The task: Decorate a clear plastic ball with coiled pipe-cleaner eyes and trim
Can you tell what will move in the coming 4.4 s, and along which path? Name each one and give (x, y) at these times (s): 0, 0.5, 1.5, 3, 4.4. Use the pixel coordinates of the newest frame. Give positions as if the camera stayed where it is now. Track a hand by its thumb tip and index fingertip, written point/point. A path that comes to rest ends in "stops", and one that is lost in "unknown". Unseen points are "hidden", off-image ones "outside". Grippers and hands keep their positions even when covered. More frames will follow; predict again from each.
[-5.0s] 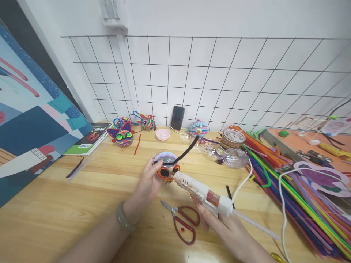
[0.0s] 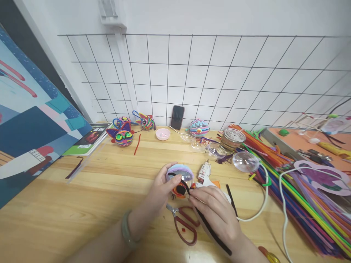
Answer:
left hand: (182, 175)/(178, 164) (183, 175)/(178, 164) (185, 181)/(178, 164) stops

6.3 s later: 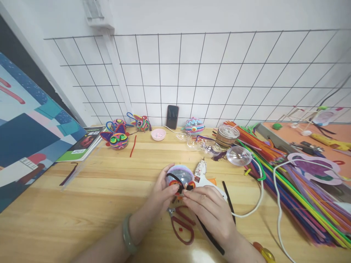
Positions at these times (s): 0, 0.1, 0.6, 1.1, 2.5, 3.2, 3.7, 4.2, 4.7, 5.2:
left hand: (178, 184)/(175, 166) (173, 177)/(176, 165) (166, 175)/(176, 166) (180, 184)/(176, 167) stops

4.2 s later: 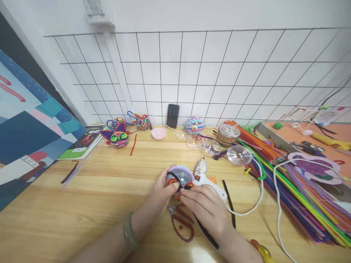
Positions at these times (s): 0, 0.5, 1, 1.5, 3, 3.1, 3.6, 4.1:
black pipe cleaner: (195, 216) (196, 217) (197, 216) (197, 204) (196, 188) (197, 188) (199, 191) (197, 187)
left hand: (183, 182)/(178, 167) (182, 184)/(177, 165) (181, 183)/(177, 167) (184, 186)/(178, 168) (189, 195)/(188, 176) (189, 194)/(187, 176) (188, 192)/(187, 176) (189, 192)/(184, 174)
right hand: (188, 204)/(179, 199) (189, 205)/(179, 200) (188, 204)/(179, 199) (190, 200)/(181, 196) (188, 196)/(188, 194) (188, 197)/(189, 191) (191, 194)/(190, 194) (195, 192)/(194, 184)

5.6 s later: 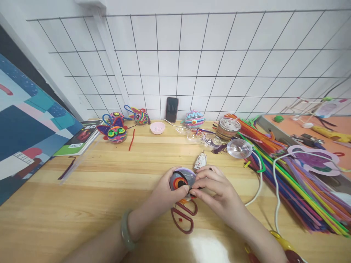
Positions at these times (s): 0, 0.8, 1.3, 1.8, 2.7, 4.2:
clear plastic ball with pipe-cleaner eyes: (182, 183) (183, 183) (184, 182) (183, 180) (180, 176) (179, 174)
black pipe cleaner: (192, 189) (197, 187) (199, 186) (196, 182) (192, 176) (190, 174)
left hand: (188, 188)/(185, 171) (189, 190)/(183, 168) (193, 195)/(183, 167) (190, 191)/(183, 167) (184, 184)/(179, 162) (181, 180)/(179, 164)
right hand: (193, 190)/(192, 191) (194, 186)/(194, 189) (194, 185)/(195, 189) (198, 181)/(197, 183) (199, 179)/(195, 177) (199, 180)/(193, 174)

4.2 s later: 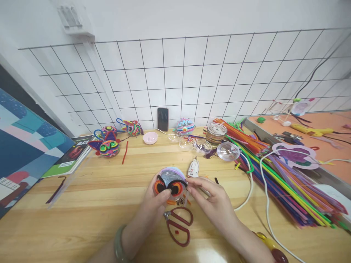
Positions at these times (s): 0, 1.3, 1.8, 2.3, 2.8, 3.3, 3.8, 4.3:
clear plastic ball with pipe-cleaner eyes: (171, 184) (164, 180) (166, 180) (170, 184) (175, 188) stops
black pipe cleaner: (181, 182) (173, 171) (177, 175) (180, 179) (187, 187) (187, 186) (186, 184) (185, 182)
left hand: (172, 190)/(170, 173) (163, 179)/(161, 166) (169, 186)/(158, 166) (177, 192)/(162, 168) (182, 201)/(167, 170) (182, 203)/(166, 169) (180, 199)/(168, 171) (180, 199)/(167, 173)
right hand: (190, 187)/(184, 182) (184, 198)/(177, 181) (188, 196)/(182, 176) (194, 191)/(180, 178) (194, 189)/(185, 186) (192, 187)/(190, 188) (191, 185)/(188, 185) (189, 183)/(190, 186)

